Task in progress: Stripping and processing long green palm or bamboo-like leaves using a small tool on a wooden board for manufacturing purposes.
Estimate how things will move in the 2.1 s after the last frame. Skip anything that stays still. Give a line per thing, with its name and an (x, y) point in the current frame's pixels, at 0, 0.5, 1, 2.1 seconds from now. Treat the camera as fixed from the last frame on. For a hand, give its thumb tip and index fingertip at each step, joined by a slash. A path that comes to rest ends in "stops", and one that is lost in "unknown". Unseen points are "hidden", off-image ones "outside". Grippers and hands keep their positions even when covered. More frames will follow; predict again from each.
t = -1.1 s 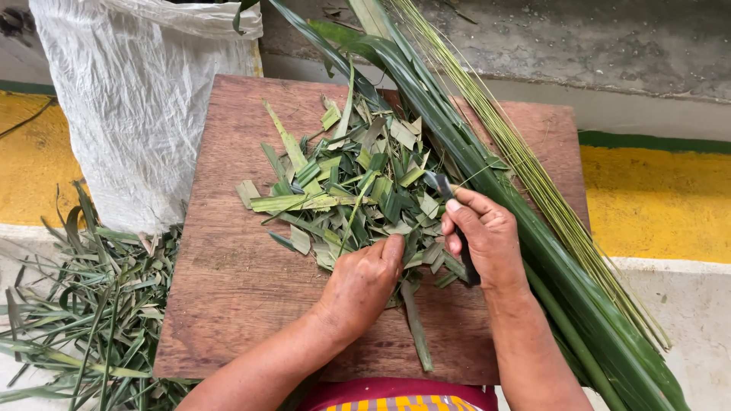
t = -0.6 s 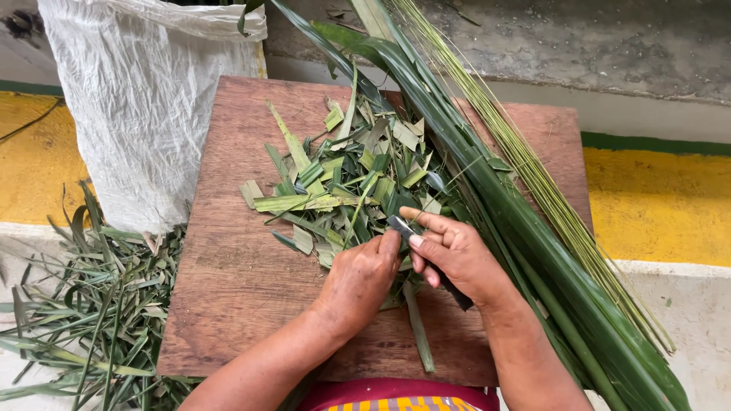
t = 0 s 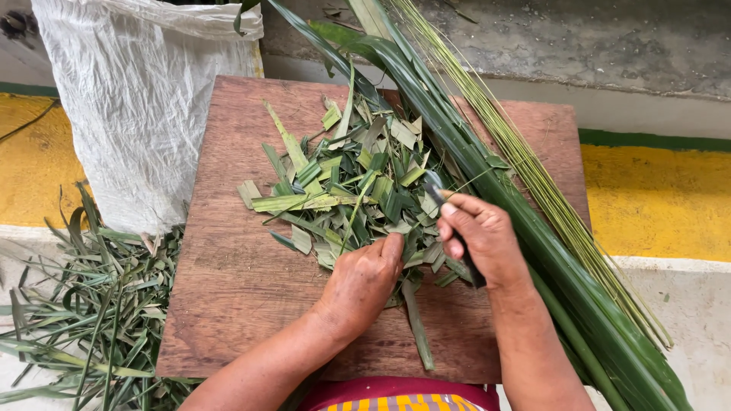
small black knife: (456, 233) (454, 233) (414, 228) (419, 221)
long green palm leaf: (308, 382) (329, 329) (339, 310) (346, 306)
left hand: (394, 256)/(390, 256) (396, 235)/(399, 247) (394, 227)/(399, 248) (401, 235)/(405, 254)
right hand: (447, 212)/(432, 198) (450, 206)/(441, 182) (415, 232)/(404, 214) (423, 226)/(413, 211)

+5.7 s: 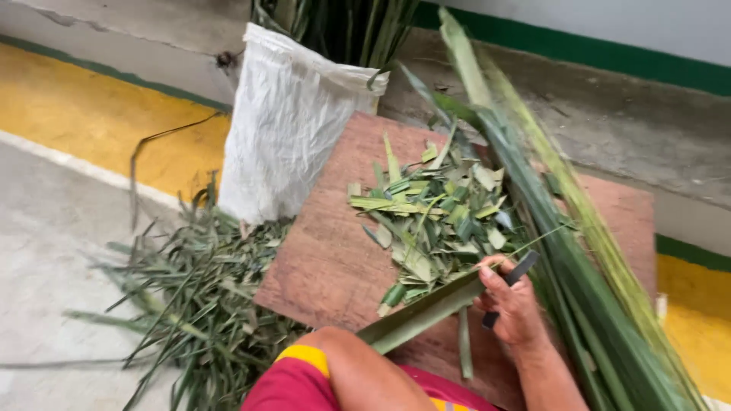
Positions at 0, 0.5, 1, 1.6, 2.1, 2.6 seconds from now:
long green palm leaf: (420, 313) (454, 286) (400, 327) (401, 315) (410, 311) hidden
left hand: outside/(497, 392) (468, 307)/(464, 267) (444, 399)/(463, 382) outside outside (486, 304)/(492, 264)

